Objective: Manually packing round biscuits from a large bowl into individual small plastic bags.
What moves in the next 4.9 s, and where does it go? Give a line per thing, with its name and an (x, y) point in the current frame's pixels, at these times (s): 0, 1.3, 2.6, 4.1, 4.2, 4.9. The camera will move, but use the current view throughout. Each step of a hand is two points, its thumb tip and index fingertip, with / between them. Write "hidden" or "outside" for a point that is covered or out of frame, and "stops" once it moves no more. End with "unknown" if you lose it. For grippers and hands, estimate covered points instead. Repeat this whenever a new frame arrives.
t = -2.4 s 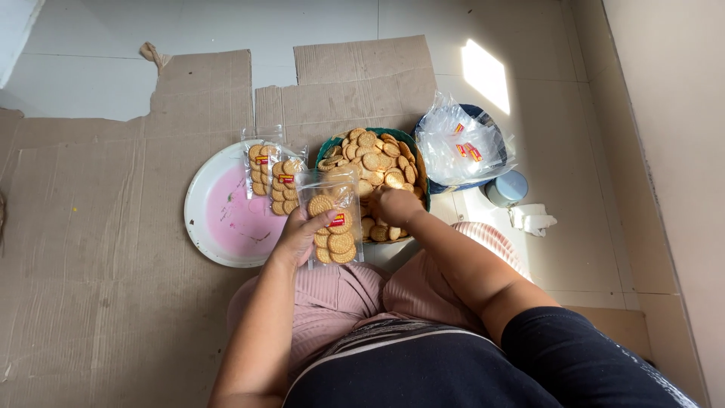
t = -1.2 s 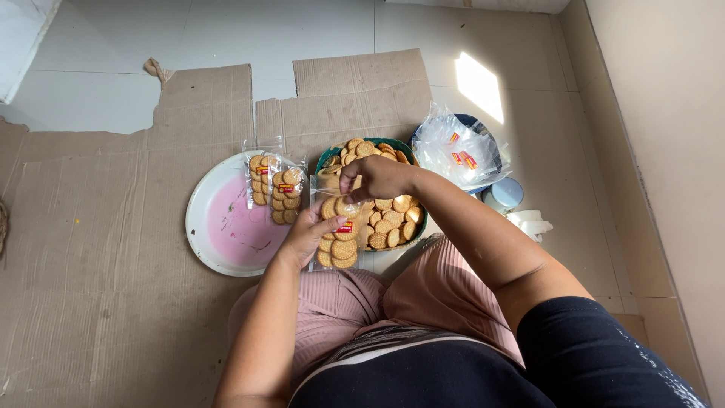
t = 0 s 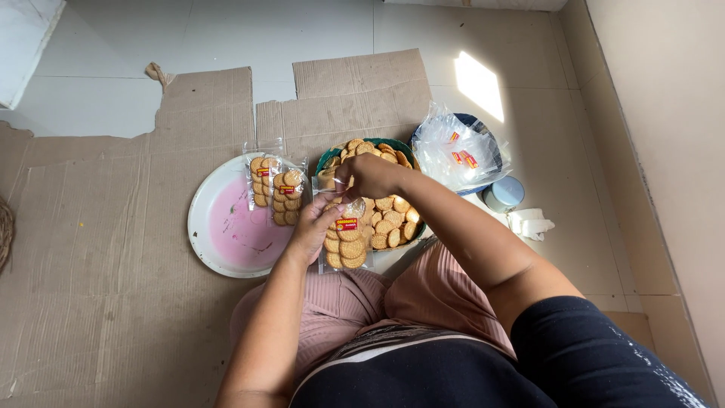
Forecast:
clear plastic bag packed with biscuits: (343, 229) (351, 225) (336, 226) (164, 173) (173, 168) (280, 164)
left hand: (345, 206)/(344, 196) (334, 196)/(338, 199) (335, 195)/(337, 197) (277, 241)/(265, 218) (280, 235)/(265, 216) (303, 228)/(285, 206)
right hand: (344, 202)/(336, 190) (350, 194)/(355, 195) (363, 184)/(363, 195) (255, 170)/(251, 176) (257, 174)/(254, 178) (485, 173)/(514, 151)

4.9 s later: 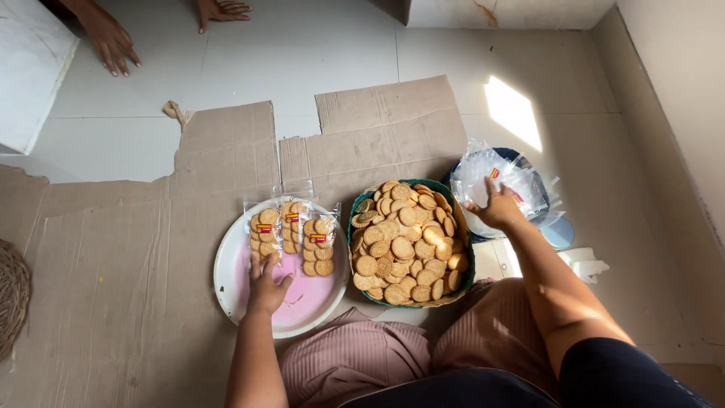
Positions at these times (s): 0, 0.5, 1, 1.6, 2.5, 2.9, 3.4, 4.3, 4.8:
clear plastic bag packed with biscuits: (264, 232) (212, 250) stops
clear zip bag with red label: (489, 181) (458, 189) (360, 211) (360, 328) (335, 282) (329, 285) (336, 271) (330, 260) (284, 257)
left hand: (292, 276)/(272, 256) (302, 279)/(285, 256) (314, 261)/(322, 239) (359, 283)/(367, 286) (290, 241)/(341, 227) (321, 252)/(347, 221) (339, 296)/(355, 251) (320, 244)/(337, 238) (260, 243)/(291, 233)
right hand: (463, 205)/(487, 180) (463, 190)/(466, 172) (400, 193)/(406, 164) (372, 305)/(372, 306) (343, 240)/(341, 213) (341, 259)/(348, 240) (362, 257)/(371, 248) (348, 239)/(341, 215) (359, 229)/(363, 222)

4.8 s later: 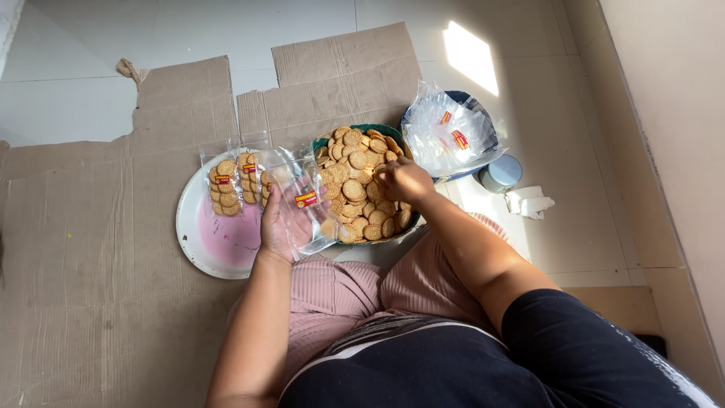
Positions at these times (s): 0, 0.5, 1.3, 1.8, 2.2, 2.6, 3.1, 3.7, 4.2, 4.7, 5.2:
clear zip bag with red label: (298, 202) (323, 209) (334, 214) (332, 185) (325, 190) (325, 191) (329, 195) (331, 196) (329, 187) (323, 177) (330, 179)
round biscuit: hidden hidden (355, 159) (331, 218) (311, 214) (307, 216) (309, 217) (309, 208) (302, 194) (294, 181) (302, 182)
round biscuit: hidden hidden hidden hidden hidden hidden (371, 144) (359, 182) (341, 194) (322, 189) (321, 196)
left hand: (273, 186)/(305, 178) (292, 191)/(328, 183) (305, 192)/(341, 191) (268, 200)/(325, 192) (329, 221)/(329, 218) (322, 222)/(324, 219) (322, 226)/(323, 216) (322, 216)/(326, 212) (314, 203)/(315, 197) (302, 188)/(295, 183) (304, 191)/(304, 183)
right hand: (376, 179)/(381, 172) (382, 172)/(381, 169) (354, 157)/(350, 158) (357, 168)/(360, 164) (355, 156)/(351, 144) (377, 194)/(384, 188) (381, 141)/(385, 134) (360, 169)/(348, 166) (361, 195)/(341, 181) (334, 194)/(331, 174) (337, 193)/(332, 178)

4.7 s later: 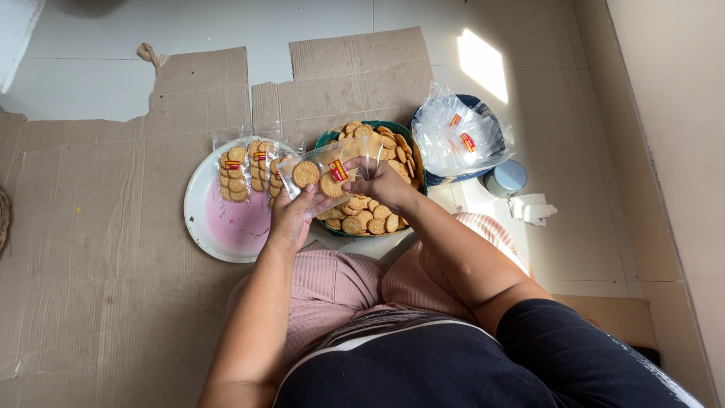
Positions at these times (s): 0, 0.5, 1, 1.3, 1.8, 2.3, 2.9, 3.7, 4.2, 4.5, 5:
clear zip bag with red label: (333, 172) (340, 175) (336, 191) (334, 180) (314, 181) (316, 187) (323, 192) (334, 185) stops
round biscuit: (305, 175) (312, 175) (306, 192) (302, 192) (282, 198) (283, 201) (289, 201) (302, 192) (303, 195) stops
round biscuit: (332, 184) (330, 191) (317, 210) (317, 208) (299, 211) (298, 216) (302, 218) (314, 209) (315, 213) (317, 213) (322, 215)
round biscuit: hidden hidden hidden hidden hidden (369, 155) (359, 164) (343, 190) (330, 192) (329, 189) (325, 188)
left hand: (312, 182)/(306, 176) (314, 185)/(314, 177) (317, 192)/(318, 187) (312, 190)/(315, 179) (288, 198)/(290, 184) (288, 201)/(291, 187) (297, 203)/(300, 188) (312, 191)/(316, 180) (314, 193)/(318, 184) (306, 190)/(319, 193) (315, 192)/(324, 195)
right hand: (343, 189)/(341, 170) (346, 189)/(342, 174) (357, 200)/(348, 197) (364, 163)/(367, 171) (341, 205)/(355, 192) (380, 153)/(378, 151) (366, 161)/(370, 152) (357, 195)/(355, 171) (344, 205)/(345, 191) (338, 194)/(343, 188) (348, 193)/(344, 184)

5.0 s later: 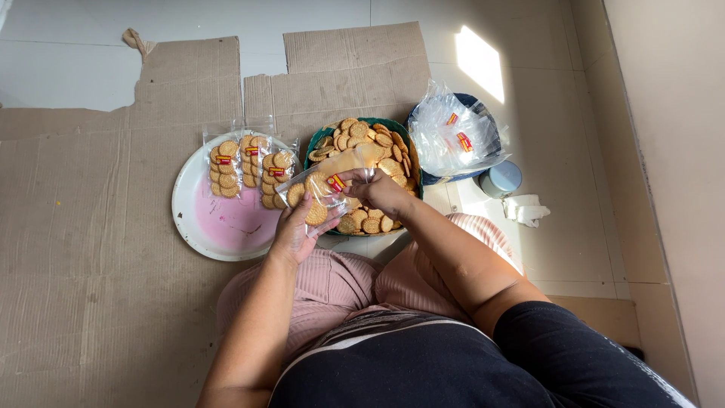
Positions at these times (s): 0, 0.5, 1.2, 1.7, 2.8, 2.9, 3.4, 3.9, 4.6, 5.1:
clear zip bag with red label: (330, 187) (312, 175) (304, 173) (301, 180) (318, 183) (318, 184) (328, 189) (329, 186) (332, 189) (311, 177)
round biscuit: (298, 195) (279, 191) (271, 191) (266, 196) (280, 194) (280, 195) (290, 192) (291, 191) (294, 193) (274, 190)
round biscuit: (315, 213) (297, 206) (291, 204) (285, 211) (297, 212) (297, 213) (306, 212) (306, 211) (308, 214) (292, 208)
round biscuit: (318, 185) (297, 178) (287, 176) (283, 184) (300, 183) (300, 185) (312, 185) (312, 182) (315, 185) (293, 178)
round biscuit: hidden hidden hidden (368, 151) (356, 169) (349, 176) (336, 197) (326, 198) (324, 205) (307, 194)
left hand: (308, 189)/(318, 192) (292, 184)/(298, 182) (283, 184)/(292, 182) (279, 192)/(289, 188) (296, 190)/(302, 187) (296, 189)/(301, 188) (309, 190)/(311, 188) (306, 186)/(308, 183) (315, 193)/(315, 183) (294, 187)/(290, 179)
right hand: (342, 191)/(338, 182) (363, 147)/(359, 149) (350, 221)/(351, 211) (375, 152)/(376, 145) (365, 164)/(367, 155) (367, 154)/(358, 161) (356, 201)/(343, 184) (352, 194)/(344, 187) (365, 206)/(339, 185) (369, 156)/(370, 158)

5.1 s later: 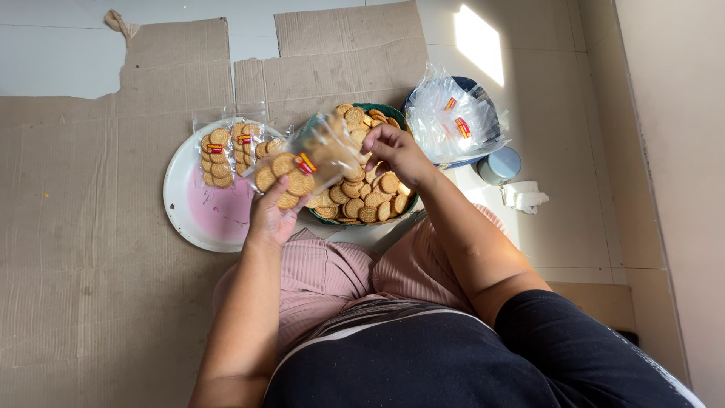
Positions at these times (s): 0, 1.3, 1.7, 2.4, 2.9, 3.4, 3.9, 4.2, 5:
clear zip bag with red label: (304, 165) (310, 178) (312, 180) (321, 182) (324, 186) (343, 207) (348, 208) (342, 204) (297, 178)
round biscuit: (266, 179) (276, 186) (274, 186) (284, 184) (295, 193) (311, 226) hidden hidden hidden
round biscuit: (285, 197) (291, 207) (289, 208) (297, 206) (309, 214) (331, 237) (344, 239) (341, 232) hidden
round biscuit: (285, 167) (295, 176) (293, 177) (305, 176) (313, 182) (325, 209) hidden hidden hidden
round biscuit: (300, 182) (307, 193) (305, 196) (315, 197) (325, 203) (344, 221) hidden hidden hidden
round biscuit: hidden (353, 150) (346, 175) (335, 169) (330, 183) (346, 202) (347, 207) (336, 203) (292, 178)
left hand: (286, 176)/(282, 167) (297, 185)/(294, 177) (293, 185)/(292, 177) (306, 186)/(305, 177) (319, 193)/(315, 186) (317, 205)/(330, 198) (360, 225)/(354, 210) (356, 219)/(351, 205) (308, 189)/(301, 171)
right hand: (363, 143)/(364, 144) (357, 146)/(360, 135) (356, 168)/(357, 157) (357, 186)/(344, 174) (347, 188)/(338, 175) (366, 193)/(354, 193) (368, 197)/(351, 195) (357, 191)/(339, 189) (370, 189)/(373, 188)

